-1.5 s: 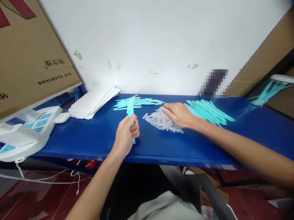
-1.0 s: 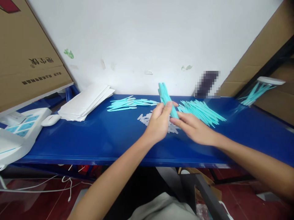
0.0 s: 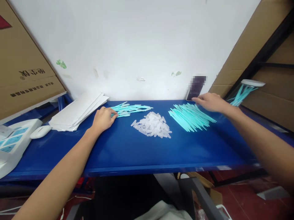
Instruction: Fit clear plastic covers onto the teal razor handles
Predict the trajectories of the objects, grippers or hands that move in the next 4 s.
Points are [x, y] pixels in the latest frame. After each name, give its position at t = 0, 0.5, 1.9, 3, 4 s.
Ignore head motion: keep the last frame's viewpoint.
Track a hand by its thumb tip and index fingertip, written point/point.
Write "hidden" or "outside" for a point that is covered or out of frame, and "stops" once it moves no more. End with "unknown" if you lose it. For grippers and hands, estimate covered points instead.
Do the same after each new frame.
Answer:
bunch of teal razor handles: hidden hidden hidden [131, 118] [106, 116]
left hand: [117, 115]/[117, 115] [119, 114]/[116, 114] [117, 115]/[115, 116] [131, 120]/[130, 125] [107, 119]/[113, 125]
right hand: [192, 100]/[198, 107] [194, 97]/[199, 102] [199, 89]/[201, 84] [141, 101]/[149, 108] [150, 115]/[157, 118]

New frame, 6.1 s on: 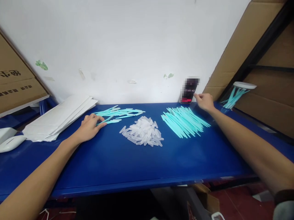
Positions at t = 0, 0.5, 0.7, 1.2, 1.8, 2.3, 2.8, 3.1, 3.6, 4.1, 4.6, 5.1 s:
bunch of teal razor handles: hidden [101, 119] [103, 116] [118, 124] [120, 129] [121, 137] [116, 140] [84, 163] [97, 148] [96, 131] [128, 97] [178, 106]
clear plastic razor covers: hidden hidden [112, 107] [119, 111] [123, 112] [138, 100] [152, 88] [160, 81] hidden hidden hidden hidden
left hand: [106, 123]/[104, 123] [101, 121]/[98, 124] [106, 119]/[104, 124] [122, 124]/[123, 133] [124, 124]/[127, 137] [123, 141]/[118, 157] [118, 147]/[106, 163] [90, 158]/[82, 181] [102, 142]/[98, 160] [104, 124]/[103, 140] [131, 91]/[145, 91] [152, 103]/[152, 102]
right hand: [194, 94]/[197, 101] [164, 108]/[167, 112] [136, 117]/[136, 103] [117, 106]/[128, 122] [112, 113]/[127, 120] [110, 128]/[135, 128] [99, 131]/[132, 128] [149, 70]/[160, 89] [132, 121]/[144, 124] [120, 131]/[138, 132] [138, 116]/[148, 122] [176, 116]/[190, 117]

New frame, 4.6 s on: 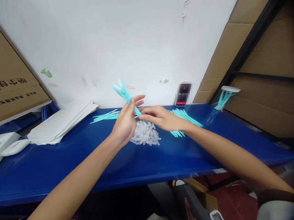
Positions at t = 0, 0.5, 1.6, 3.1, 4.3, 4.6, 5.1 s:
bunch of teal razor handles: [130, 102] [173, 109] hidden hidden hidden hidden hidden
bunch of teal razor handles: hidden hidden hidden [128, 113] [109, 148] [87, 130] [119, 143]
left hand: [132, 96]/[144, 97] [150, 106]/[150, 105] [129, 118]/[129, 116] [127, 113]/[129, 112] [107, 149]/[106, 151] [90, 134]/[89, 143] [119, 145]/[115, 151]
right hand: [138, 117]/[147, 122] [171, 118]/[184, 118] unknown

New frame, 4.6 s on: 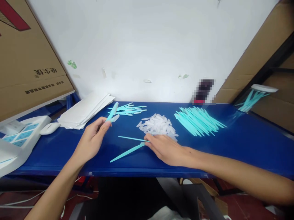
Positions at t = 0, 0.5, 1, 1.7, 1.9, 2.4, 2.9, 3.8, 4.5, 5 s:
bunch of teal razor handles: [110, 118] [138, 134] [139, 139] [138, 141] [137, 141] [131, 136] [134, 136] [130, 142] [135, 147] [132, 144]
left hand: [113, 122]/[110, 130] [138, 135]/[134, 141] [138, 139]/[136, 147] [140, 140]/[136, 147] [140, 144]/[139, 147] [134, 139]/[132, 139] [137, 138]/[133, 150] [132, 143]/[122, 155] [135, 149]/[125, 158] [132, 144]/[127, 155]
right hand: [146, 144]/[149, 146] [145, 144]/[148, 146] [143, 144]/[150, 139] [148, 137]/[151, 141] [149, 137]/[152, 140] [157, 123]/[157, 125] [150, 133]/[150, 136] [158, 120]/[168, 129] [151, 141]/[152, 142] [159, 126]/[162, 129]

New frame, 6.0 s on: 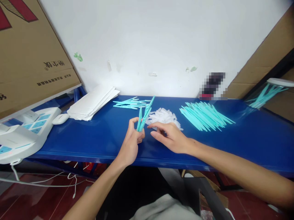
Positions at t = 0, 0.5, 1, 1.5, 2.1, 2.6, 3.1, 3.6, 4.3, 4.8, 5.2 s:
bunch of teal razor handles: [142, 122] [170, 104] [202, 108] hidden hidden hidden hidden hidden hidden hidden hidden
bunch of teal razor handles: hidden hidden hidden [129, 105] [123, 95] [160, 115] [160, 118] [160, 120] [144, 113] [137, 104] [166, 99]
clear plastic razor covers: hidden hidden hidden hidden [131, 89] [169, 114] [169, 115] [169, 116] [192, 96] hidden hidden
left hand: [143, 132]/[144, 124] [157, 115]/[160, 108] [132, 106]/[132, 99] [129, 106]/[129, 104] [124, 98]/[124, 97] [160, 118]/[158, 119] [164, 121]/[159, 120] [164, 123]/[160, 130] [148, 114]/[144, 122] [138, 103]/[141, 110] [166, 96]/[173, 101]
right hand: [150, 134]/[148, 133] [166, 105]/[164, 111] [201, 110]/[211, 112] [202, 102]/[209, 106] [167, 110]/[174, 112] [170, 113]/[166, 107] [167, 111]/[169, 114] [165, 118]/[165, 115] [186, 98]/[187, 100] [167, 108]/[165, 113] [166, 110]/[169, 116]

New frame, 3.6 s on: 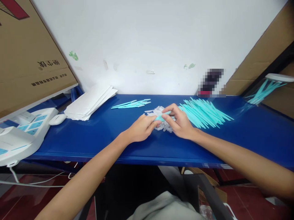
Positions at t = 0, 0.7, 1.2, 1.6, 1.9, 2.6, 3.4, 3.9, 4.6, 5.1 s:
bunch of teal razor handles: [158, 118] [142, 111] [135, 103] [164, 97] [186, 104] hidden hidden hidden hidden hidden
bunch of teal razor handles: hidden hidden hidden hidden hidden [131, 106] [127, 95] [155, 110] [154, 118] [156, 117]
clear plastic razor covers: [167, 114] [190, 93] hidden hidden hidden hidden hidden hidden hidden hidden
left hand: [162, 121]/[158, 129] [145, 112]/[142, 121] [135, 102]/[139, 109] [164, 94]/[171, 98] [153, 98]/[154, 93] [134, 107]/[133, 104] [128, 99]/[128, 99] [151, 114]/[155, 108] [157, 122]/[157, 117] [160, 120]/[157, 116]
right hand: [163, 116]/[163, 113] [183, 96]/[185, 98] [165, 106]/[163, 111] [163, 108]/[167, 114] [184, 109]/[192, 116] [195, 119]/[209, 119] [167, 110]/[173, 112] [173, 108]/[170, 102] [161, 121]/[161, 117] [163, 117]/[161, 116]

